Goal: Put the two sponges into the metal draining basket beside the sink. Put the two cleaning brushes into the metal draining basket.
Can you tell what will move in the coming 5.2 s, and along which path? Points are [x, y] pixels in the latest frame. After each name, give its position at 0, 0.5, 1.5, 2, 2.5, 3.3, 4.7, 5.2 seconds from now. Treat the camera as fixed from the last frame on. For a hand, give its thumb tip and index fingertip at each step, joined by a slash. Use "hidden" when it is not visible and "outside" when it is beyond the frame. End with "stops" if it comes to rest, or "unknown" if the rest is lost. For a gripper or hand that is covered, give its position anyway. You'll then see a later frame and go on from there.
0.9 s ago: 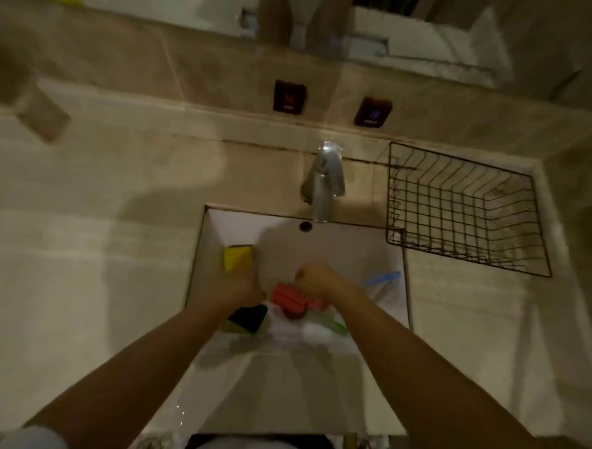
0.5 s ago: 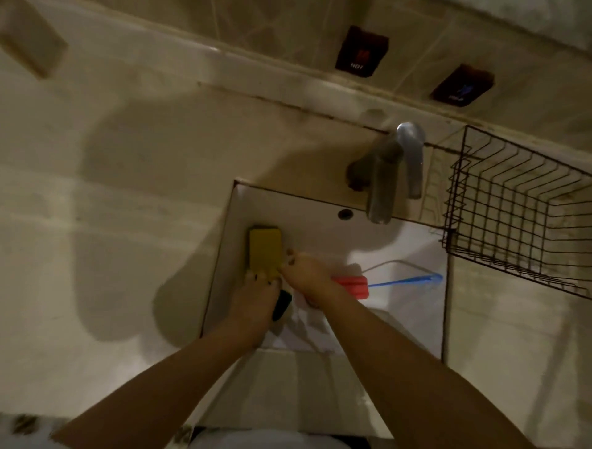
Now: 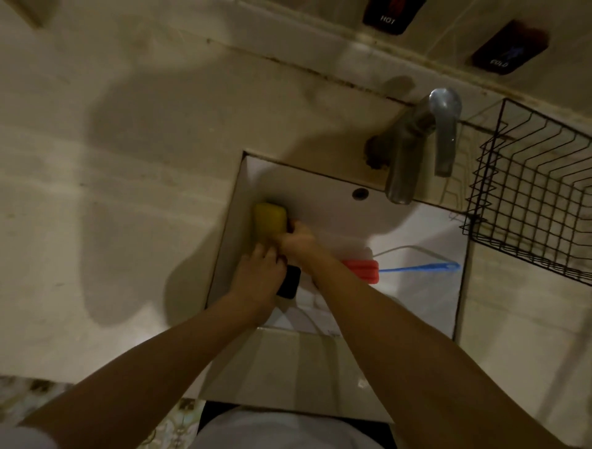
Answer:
yellow sponge: [270, 225] [366, 251] outside outside outside hidden [502, 174] [502, 174]
green-topped yellow sponge: [283, 280] [326, 273] [563, 207] [560, 179] [532, 169] [528, 154] [536, 166] [536, 166]
red sponge brush with green handle: [347, 291] [347, 291] [347, 291] [347, 291] [347, 291] [347, 291] [340, 284] [340, 279]
left hand: [269, 289]/[277, 259] [329, 291]/[307, 267] [545, 224]/[551, 174] [535, 194]/[552, 162] [519, 184]/[525, 145] [485, 176]/[479, 168] [362, 287]/[357, 275] [371, 283]/[372, 281]
right hand: [269, 234]/[277, 228] [367, 250]/[361, 230] outside outside outside [517, 169]/[525, 139] [408, 268]/[397, 261] [404, 280]/[390, 269]

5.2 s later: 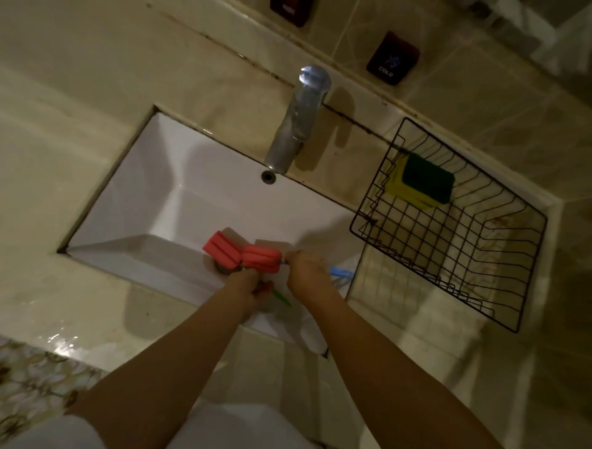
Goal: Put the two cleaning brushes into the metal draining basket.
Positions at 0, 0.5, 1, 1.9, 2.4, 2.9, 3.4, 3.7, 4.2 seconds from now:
red sponge brush with blue handle: [291, 265] [303, 258] [361, 243] [428, 238] [425, 230] [475, 241] stops
red sponge brush with green handle: [247, 269] [255, 260] [312, 259] [387, 267] [383, 268] [391, 272] [420, 253] [433, 232] [406, 244]
left hand: [268, 271]/[268, 268] [273, 268]/[275, 265] [336, 273]/[339, 270] [412, 278]/[410, 281] [407, 280]/[406, 281] [413, 284]/[416, 283] [429, 273]/[431, 271] [391, 257]/[384, 258] [380, 248]/[385, 248]
right hand: [298, 272]/[289, 260] [309, 266]/[300, 263] [363, 252]/[353, 237] [432, 242]/[418, 231] [414, 226]/[412, 221] [414, 252]/[410, 244] [419, 254]/[416, 250] [426, 238]/[425, 231] [408, 243]/[402, 247]

